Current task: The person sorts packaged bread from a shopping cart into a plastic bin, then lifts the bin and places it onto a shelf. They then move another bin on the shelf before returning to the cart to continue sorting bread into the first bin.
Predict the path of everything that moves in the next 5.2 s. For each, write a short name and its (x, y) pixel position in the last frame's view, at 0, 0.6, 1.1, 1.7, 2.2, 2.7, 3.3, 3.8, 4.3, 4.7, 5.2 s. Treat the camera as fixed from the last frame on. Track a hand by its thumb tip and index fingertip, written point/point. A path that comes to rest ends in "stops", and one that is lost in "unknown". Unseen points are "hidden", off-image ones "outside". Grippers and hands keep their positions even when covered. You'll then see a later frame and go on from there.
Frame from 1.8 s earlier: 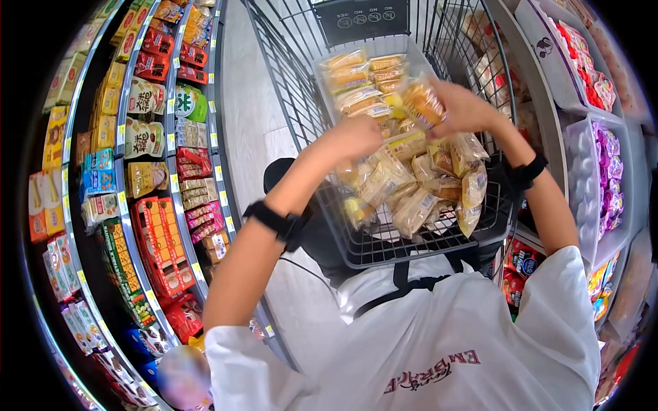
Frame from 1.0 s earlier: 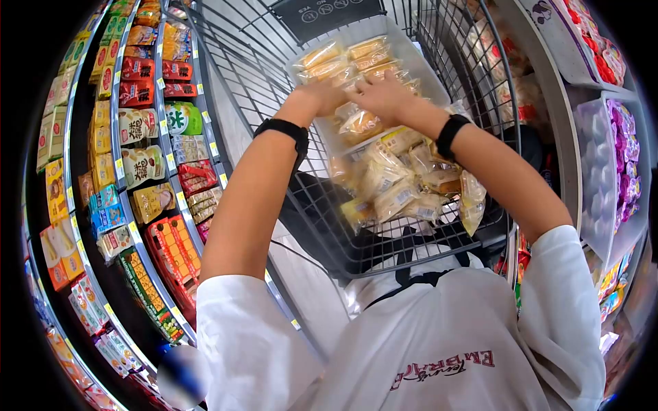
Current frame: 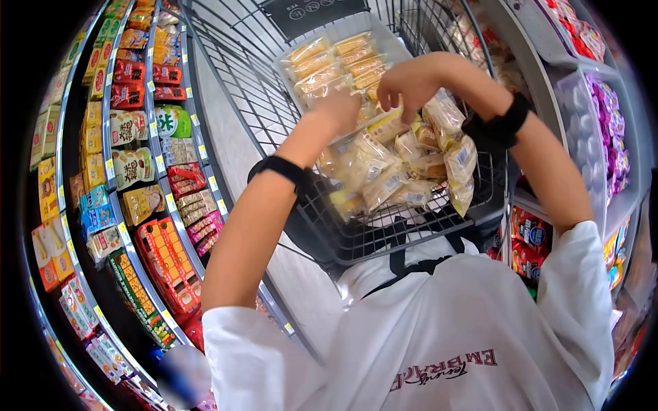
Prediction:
yellow wrapped bread packet: (444, 115) (453, 153) (453, 194) (414, 232) (406, 197) (351, 43) (366, 58) stops
yellow wrapped bread packet: (385, 186) (387, 188) (377, 191) (372, 241) (365, 195) (337, 45) (349, 38) stops
yellow wrapped bread packet: hidden (436, 127) (436, 127) (436, 127) (436, 127) (436, 127) (436, 127) (432, 131) (428, 122) (379, 173) (393, 82)
yellow wrapped bread packet: hidden hidden hidden (409, 125) (409, 125) (409, 125) (409, 124) (408, 122) (360, 150) (361, 187) (389, 64)
left hand: (349, 122)/(352, 101) (394, 177)/(393, 154) (359, 151)/(389, 158) (384, 209)/(418, 207) (342, 149)/(380, 162) (370, 174)/(370, 147) (405, 152)/(400, 129) (401, 129)/(394, 118) (324, 131)/(340, 115) (368, 147)/(366, 133) (357, 63)/(357, 52)
right hand: (409, 122)/(389, 100) (474, 173)/(453, 153) (497, 217)/(497, 201) (452, 214)/(433, 209) (422, 224)/(387, 176) (362, 38)/(341, 22) (424, 127)/(414, 113) (440, 131)/(434, 121) (473, 153)/(465, 155) (431, 202)/(409, 178) (408, 101)/(403, 61)

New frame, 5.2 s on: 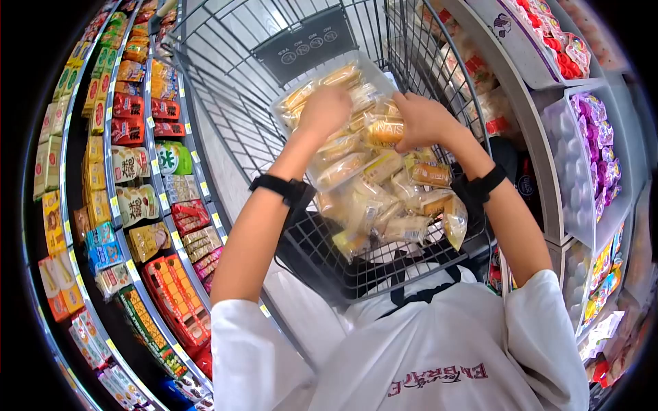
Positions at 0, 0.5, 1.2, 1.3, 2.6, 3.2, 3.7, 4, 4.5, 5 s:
yellow wrapped bread packet: (386, 129) (374, 121) (359, 114) (359, 114) (359, 114) hidden hidden hidden hidden hidden
yellow wrapped bread packet: (380, 113) (365, 105) (346, 102) (347, 96) (359, 102) hidden hidden hidden hidden hidden
yellow wrapped bread packet: (430, 174) (430, 174) (430, 174) (430, 174) (411, 175) (399, 164) (379, 213) (400, 214) (396, 159) (375, 137)
yellow wrapped bread packet: hidden hidden hidden hidden (374, 232) (337, 192) (336, 192) (353, 206) (375, 136) (360, 137)
left hand: (350, 110)/(349, 96) (345, 107)/(350, 92) (330, 108)/(336, 92) (329, 104)/(332, 91) (364, 231)/(380, 226) (335, 227)/(354, 203) (343, 231)/(351, 222) (360, 236)/(372, 227) (378, 234)/(383, 208) (370, 166)/(356, 136)
right hand: (400, 147)/(393, 106) (395, 126)/(381, 92) (365, 105)/(344, 91) (364, 96)/(341, 78) (416, 179)/(401, 156) (431, 149)/(401, 157) (394, 220)/(387, 196) (408, 217)/(391, 196) (395, 183)/(384, 135) (385, 131)/(363, 115)

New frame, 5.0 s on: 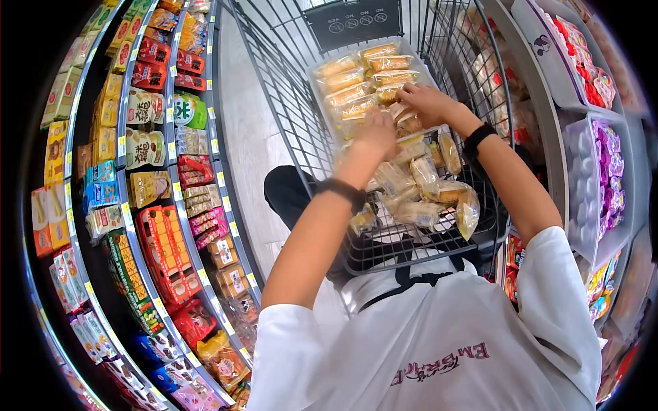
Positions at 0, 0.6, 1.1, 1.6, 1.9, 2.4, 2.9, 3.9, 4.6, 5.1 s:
yellow wrapped bread packet: (391, 115) (389, 119) (404, 109) stops
yellow wrapped bread packet: (448, 191) (448, 191) (447, 194) (446, 147) (486, 145) (441, 184) (389, 70) (368, 61) (334, 77) (332, 81)
yellow wrapped bread packet: hidden (390, 178) (390, 178) (388, 179) (406, 142) (405, 186) (375, 58) (379, 71) (335, 64) (330, 69)
left hand: (397, 143)/(388, 114) (375, 150)/(371, 120) (392, 178)/(406, 167) (394, 193)/(406, 180) (393, 160)/(413, 141) (397, 179)/(418, 173) (327, 146)/(334, 145) (324, 150)/(331, 145) stops
right hand: (416, 115)/(399, 95) (415, 124)/(400, 107) (452, 204)/(442, 183) (459, 156)/(443, 122) (500, 126)/(471, 112) (437, 136)/(405, 137) (374, 52)/(395, 30) (366, 42)/(383, 46) (352, 86)/(328, 51) (348, 83)/(321, 54)

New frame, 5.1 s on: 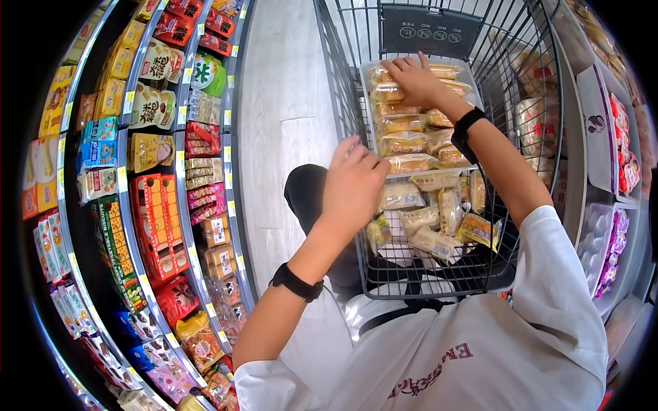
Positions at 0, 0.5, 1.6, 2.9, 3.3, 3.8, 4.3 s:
yellow wrapped bread packet: (389, 90) (390, 89) (388, 83) (394, 82) (398, 88) (403, 100) (403, 100)
yellow wrapped bread packet: (387, 75) (388, 73) (388, 67) (386, 60) (387, 65) (397, 73) (397, 73)
right hand: (400, 95)/(382, 56) (407, 99)/(381, 55) (395, 86)/(385, 50) (399, 60)/(389, 42) (395, 68)/(386, 48) (461, 201)/(479, 189) (479, 228)/(476, 210)

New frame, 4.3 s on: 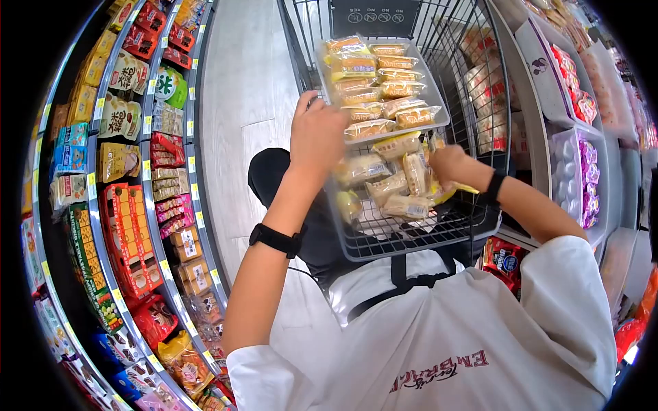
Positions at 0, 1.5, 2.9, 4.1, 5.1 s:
yellow wrapped bread packet: (449, 181) (394, 151) (358, 84) stops
yellow wrapped bread packet: (415, 173) (415, 173) (414, 177) (365, 112) (371, 112)
yellow wrapped bread packet: (407, 208) (407, 208) (407, 208) (407, 208) (411, 172)
left hand: (335, 119)/(342, 122) (370, 137)/(364, 114) (338, 115)/(344, 112) (336, 112)/(352, 88) (346, 115)/(351, 113)
right hand: (449, 184)/(442, 167) (406, 142)/(396, 146) (416, 171)/(406, 171) (373, 114)/(364, 92) (433, 177)/(406, 160)

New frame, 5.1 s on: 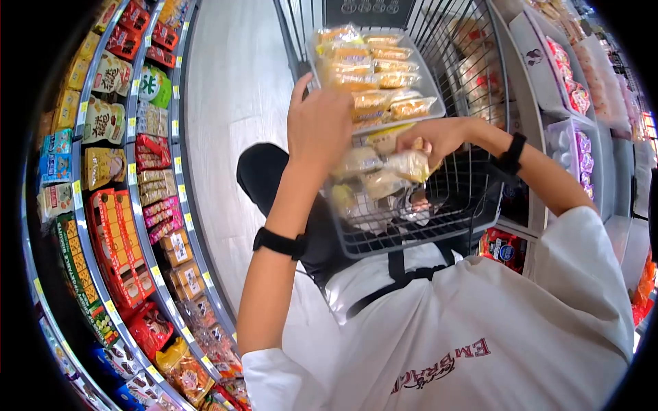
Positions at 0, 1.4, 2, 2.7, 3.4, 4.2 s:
yellow wrapped bread packet: (409, 164) (396, 37) stops
pair of yellow wrapped bread packets: (380, 183) (380, 183) (392, 155) (403, 153) (422, 156) (316, 179)
yellow wrapped bread packet: (435, 148) (435, 148) (431, 153) (425, 140) (450, 145) (450, 93)
left hand: (342, 106)/(347, 104) (388, 170)/(384, 146) (405, 173)/(401, 145) (410, 171)/(387, 137) (428, 173)/(413, 130) (263, 169)/(303, 137)
right hand: (431, 169)/(403, 152) (425, 45)/(426, 39) (424, 142)/(426, 140) (416, 148)/(434, 136) (437, 139)/(429, 141) (458, 77)/(441, 85)

